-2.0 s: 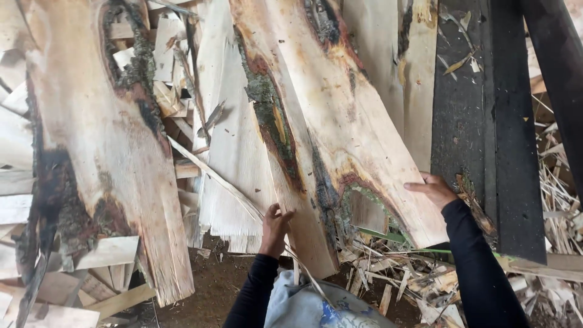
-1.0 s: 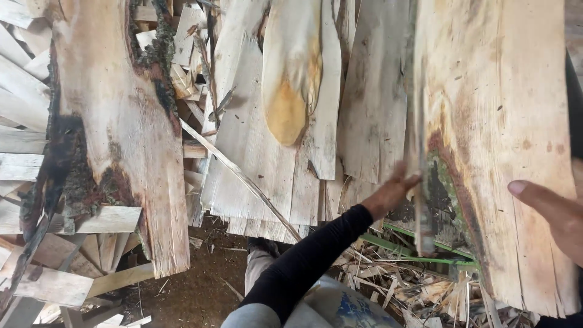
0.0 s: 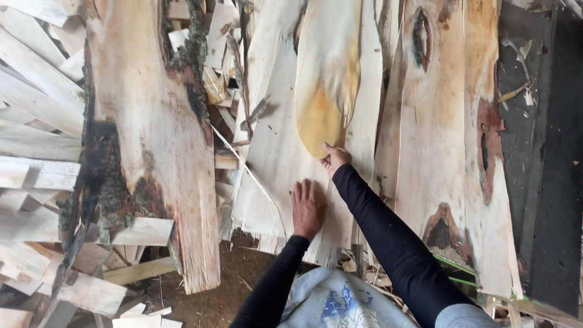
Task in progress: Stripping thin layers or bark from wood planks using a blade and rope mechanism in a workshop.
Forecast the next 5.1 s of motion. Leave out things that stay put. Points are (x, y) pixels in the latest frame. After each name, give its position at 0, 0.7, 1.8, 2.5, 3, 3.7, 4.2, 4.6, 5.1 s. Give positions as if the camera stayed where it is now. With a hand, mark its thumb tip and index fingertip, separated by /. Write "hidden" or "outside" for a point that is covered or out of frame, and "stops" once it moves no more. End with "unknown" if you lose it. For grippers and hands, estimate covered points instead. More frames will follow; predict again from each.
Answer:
pale veneer piece with yellow tip: (328, 59) (409, 48) outside outside outside outside outside outside outside
green lever blade with handle: (574, 195) (574, 195) (574, 195) (574, 195) (574, 195) (574, 195) outside outside outside
left hand: (325, 202)/(311, 179) (325, 207)/(310, 184) (416, 225)/(421, 198) (426, 255)/(424, 243) (501, 298)/(489, 282) (493, 292)/(491, 284) (486, 289)/(478, 272) (495, 290)/(490, 273) (495, 276)/(487, 262)
right hand: (325, 142)/(326, 144) (436, 176)/(437, 150) (395, 282)/(391, 252) (429, 305)/(446, 299) outside outside/(520, 323) outside outside outside

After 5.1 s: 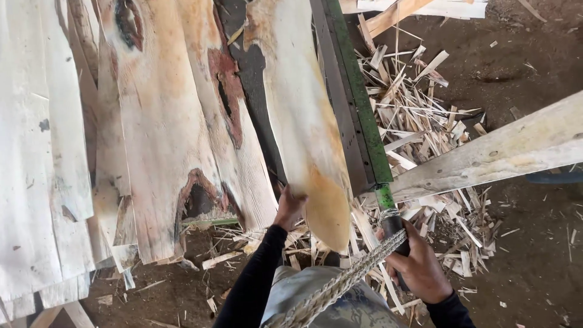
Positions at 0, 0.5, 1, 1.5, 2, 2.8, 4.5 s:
pale veneer piece with yellow tip: (302, 109) (301, 103) (304, 106) (299, 107) (293, 100) (298, 99) (262, 106)
green lever blade with handle: (353, 96) (356, 96) (356, 107) (341, 117) (349, 119) (353, 117) (335, 125)
left hand: (307, 196)/(299, 188) (308, 188)/(301, 179) (308, 183)/(299, 177) (309, 182)/(299, 175) (299, 160)/(290, 154) (301, 155)/(291, 148) (272, 172)/(265, 167)
right hand: (382, 253)/(378, 235) (392, 247)/(397, 224) (383, 250)/(392, 235) (365, 250)/(372, 228) (387, 254)/(384, 230) (374, 251)/(386, 234) (362, 242)/(376, 227)

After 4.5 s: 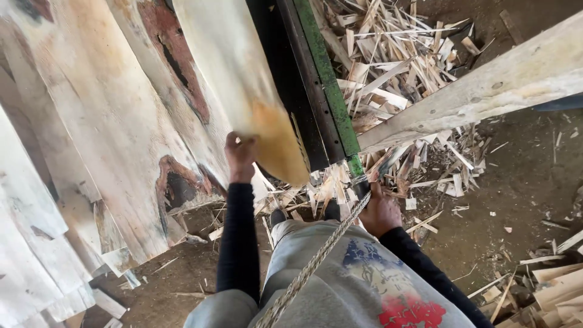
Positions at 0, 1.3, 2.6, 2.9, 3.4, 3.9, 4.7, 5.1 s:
pale veneer piece with yellow tip: (232, 64) (227, 62) (219, 74) (246, 70) (263, 79) (293, 81) (297, 67) (296, 69)
green lever blade with handle: (314, 77) (312, 34) (312, 34) (312, 34) (312, 34) (314, 36) (316, 45) (314, 53)
left hand: (256, 138)/(249, 134) (250, 157)/(247, 169) (261, 151)/(259, 122) (269, 159)/(270, 133) (278, 173)/(270, 155) (300, 183)/(288, 160) (309, 145)/(298, 126) (311, 144)/(300, 125)
right hand: (357, 203)/(373, 185) (351, 212)/(357, 209) (284, 216)/(286, 176) (292, 208)/(301, 171) (384, 187)/(360, 178) (366, 206)/(366, 188) (365, 205)/(361, 192) (367, 209)/(367, 169)

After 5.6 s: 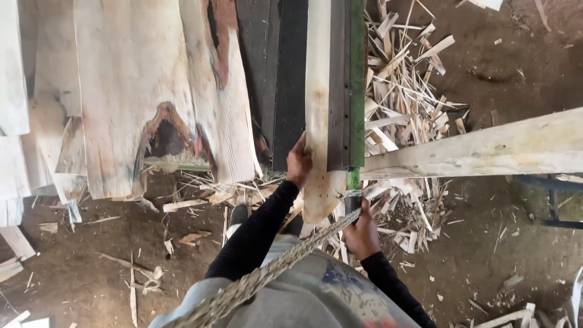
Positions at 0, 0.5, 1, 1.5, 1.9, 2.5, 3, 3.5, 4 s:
pale veneer piece with yellow tip: (317, 77) (321, 81) (317, 81) (319, 83) (324, 87) (316, 89) (280, 77) (269, 64) (245, 39)
green lever blade with handle: (347, 73) (347, 77) (347, 77) (353, 81) (360, 80) (347, 90) (354, 55) stops
left hand: (309, 148)/(304, 128) (312, 148)/(308, 127) (309, 149)/(301, 119) (311, 152)/(302, 122) (314, 153)/(305, 124) (309, 154)/(300, 123) (297, 142)/(289, 144) (290, 148)/(284, 147) (269, 129)/(268, 126)
right hand: (344, 216)/(355, 193) (343, 214)/(355, 200) (348, 221)/(355, 198) (346, 221)/(363, 203) (358, 223)/(370, 211) (341, 218)/(356, 206) (336, 184)/(329, 179) (323, 175)/(321, 169) (370, 198)/(369, 186)

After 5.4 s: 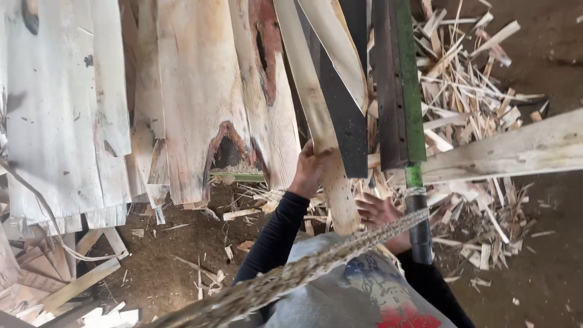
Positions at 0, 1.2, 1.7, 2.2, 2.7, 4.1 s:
pale veneer piece with yellow tip: (308, 82) (200, 105) (127, 154) (153, 133) (180, 141) (203, 112)
green lever blade with handle: (396, 68) (396, 68) (396, 68) (396, 68) (396, 68) (366, 93)
bark-edged veneer offcut: (335, 36) (335, 36) (343, 37) (211, 49) stops
left hand: (328, 152)/(326, 141) (243, 121)/(238, 115) (162, 155)/(152, 147) (190, 139)/(184, 131) (240, 143)/(241, 137) (292, 109)/(289, 110)
right hand: (396, 201)/(368, 193) (361, 186)/(377, 167) (371, 94)/(371, 96) (319, 118)/(321, 116) (330, 156)/(329, 152) (367, 204)/(385, 178)

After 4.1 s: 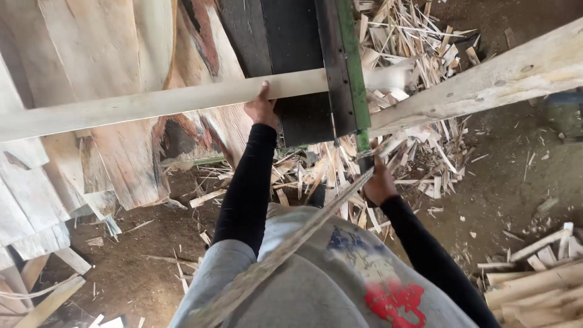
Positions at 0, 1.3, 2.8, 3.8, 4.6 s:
pale veneer piece with yellow tip: (164, 102) (167, 103) (217, 179) (155, 207) hidden
green lever blade with handle: (342, 55) (344, 46) (339, 26) stops
left hand: (264, 84)/(261, 85) (257, 88)/(253, 86) (275, 195)/(272, 190) (198, 233)/(201, 227) (152, 150)/(131, 141)
right hand: (357, 176)/(373, 146) (370, 168)/(376, 155) (340, 190)/(337, 184) (306, 205)/(304, 203) (241, 231)/(238, 221)

